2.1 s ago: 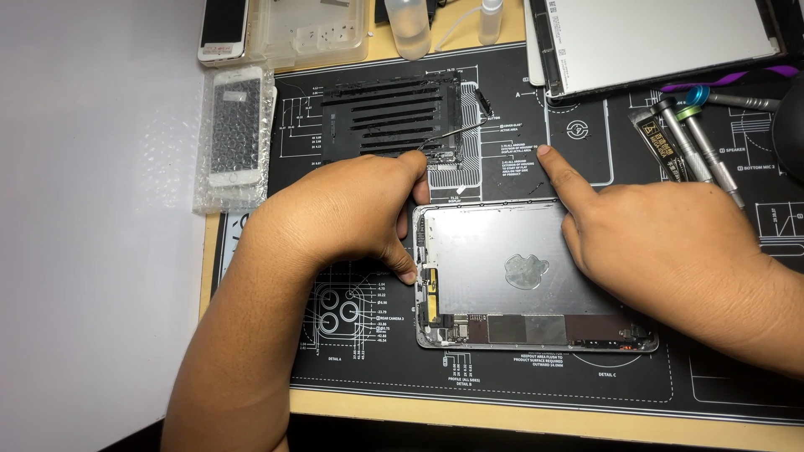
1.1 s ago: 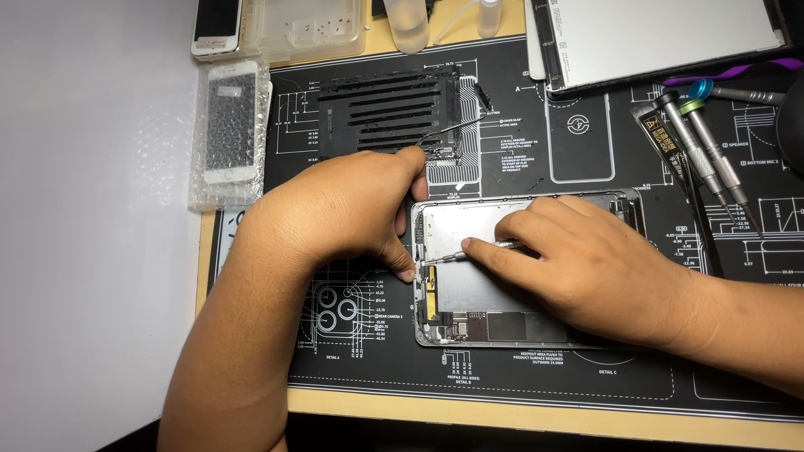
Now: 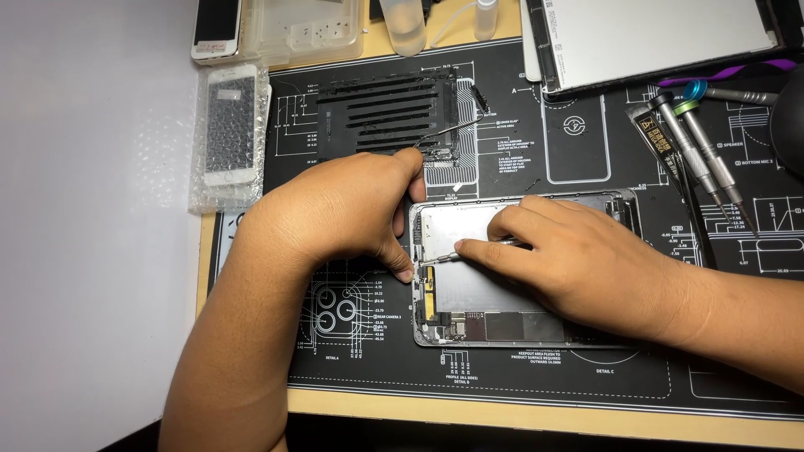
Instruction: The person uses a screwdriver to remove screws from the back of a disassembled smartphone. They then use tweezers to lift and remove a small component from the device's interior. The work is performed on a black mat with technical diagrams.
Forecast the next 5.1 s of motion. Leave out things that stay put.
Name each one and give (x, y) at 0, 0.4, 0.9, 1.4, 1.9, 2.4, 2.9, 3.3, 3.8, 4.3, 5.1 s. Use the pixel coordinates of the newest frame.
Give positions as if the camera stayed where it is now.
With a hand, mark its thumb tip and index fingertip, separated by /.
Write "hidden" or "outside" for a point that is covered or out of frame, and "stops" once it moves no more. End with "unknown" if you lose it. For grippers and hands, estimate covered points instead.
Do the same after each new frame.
silver precision screwdriver with red cap: (502, 244) (503, 245) (503, 246) (494, 253) (497, 248) (497, 247) (488, 229) (491, 226) (488, 231) stops
right hand: (504, 263)/(460, 243) (507, 264)/(461, 244) (511, 264)/(466, 244) (504, 266)/(465, 251) (510, 263)/(463, 242) (512, 265)/(463, 242) (493, 239)/(457, 227) (489, 228)/(462, 227) stops

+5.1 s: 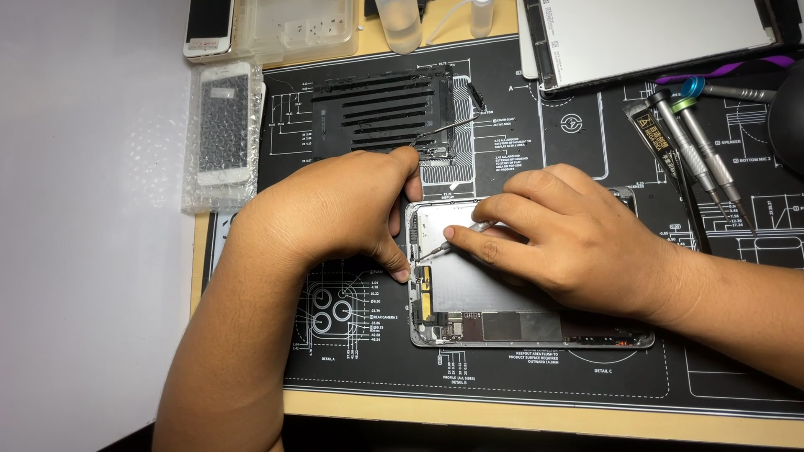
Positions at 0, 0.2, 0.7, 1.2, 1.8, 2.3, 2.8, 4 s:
silver precision screwdriver with red cap: (481, 227) (481, 229) (482, 228) (481, 232) (490, 243) (489, 243) (483, 235) (484, 232)
right hand: (483, 229)/(454, 228) (482, 230)/(452, 229) (483, 231)/(451, 231) (486, 235)/(454, 234) (498, 243)/(461, 233) (499, 239)/(459, 235) (486, 238)/(456, 232) (486, 235)/(461, 229)

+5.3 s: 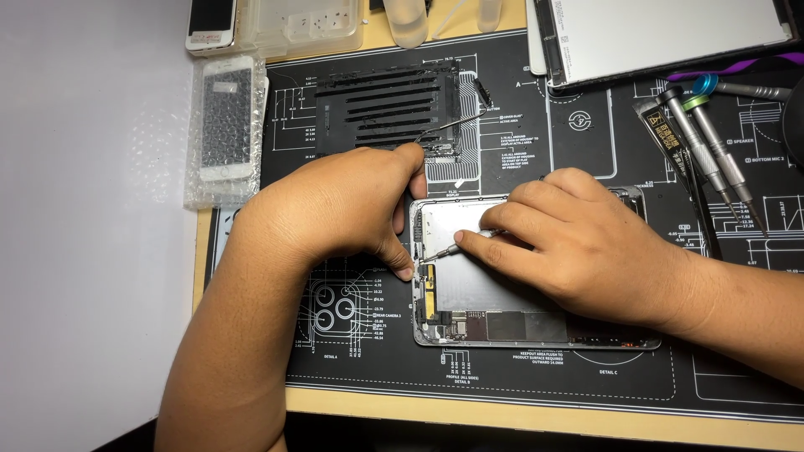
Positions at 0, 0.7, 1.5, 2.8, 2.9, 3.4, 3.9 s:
silver precision screwdriver with red cap: (487, 234) (488, 232) (489, 237) (478, 225) (476, 230) (476, 213) (474, 213)
right hand: (491, 236)/(464, 232) (491, 233)/(466, 232) (498, 240)/(463, 235) (513, 256)/(493, 223) (506, 258)/(490, 225) (503, 244)/(493, 209) (503, 251)/(490, 209)

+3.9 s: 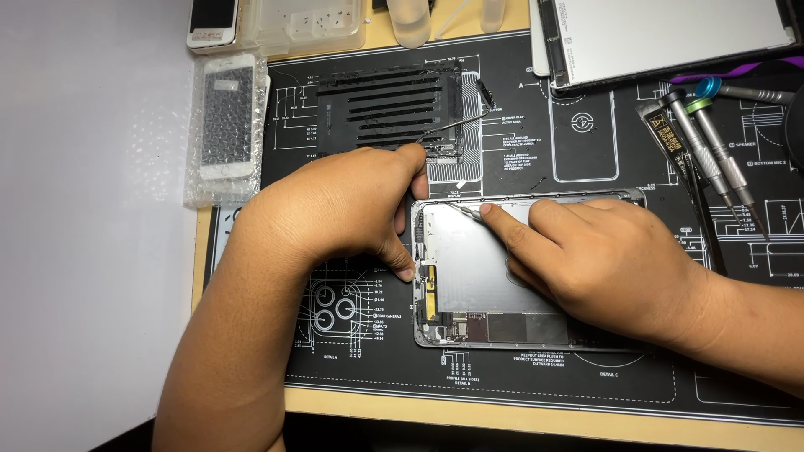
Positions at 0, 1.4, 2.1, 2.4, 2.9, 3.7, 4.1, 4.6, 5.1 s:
silver precision screwdriver with red cap: (475, 215) (468, 268) (468, 265) (468, 264) (467, 264) (454, 260) (455, 261) (453, 258) (594, 179)
right hand: (504, 252)/(491, 211) (485, 279)/(481, 252) (489, 281)/(478, 251) (492, 284)/(474, 251) (493, 284)/(475, 249) (510, 280)/(463, 255) (510, 278)/(457, 250) (511, 270)/(461, 247) (615, 222)/(630, 216)

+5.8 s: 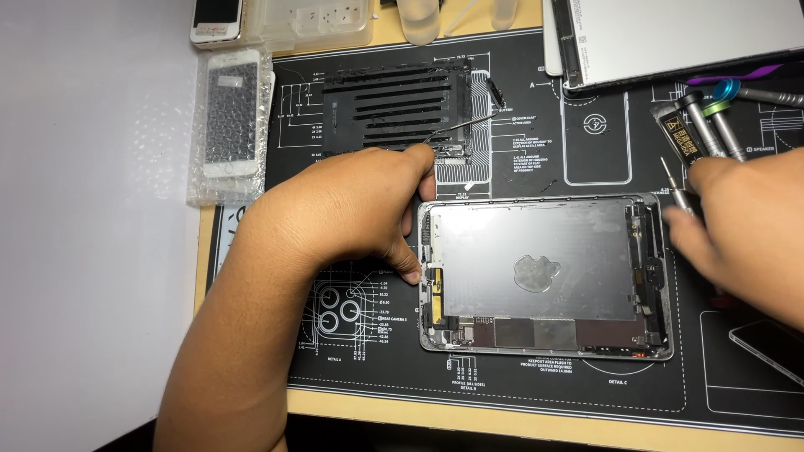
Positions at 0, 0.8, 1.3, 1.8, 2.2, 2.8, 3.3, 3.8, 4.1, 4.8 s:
black tweezers: (713, 195) (709, 180) (613, 229) (514, 270) (466, 198) (452, 207) (456, 208) (458, 211) (460, 223) (460, 219)
right hand: (669, 210)/(724, 211) (709, 207)/(746, 207) (622, 246)/(594, 213) (486, 211)/(446, 234) (444, 240)/(444, 218) (439, 256)/(431, 231) (439, 253)/(434, 238) (438, 255)/(435, 241) stops

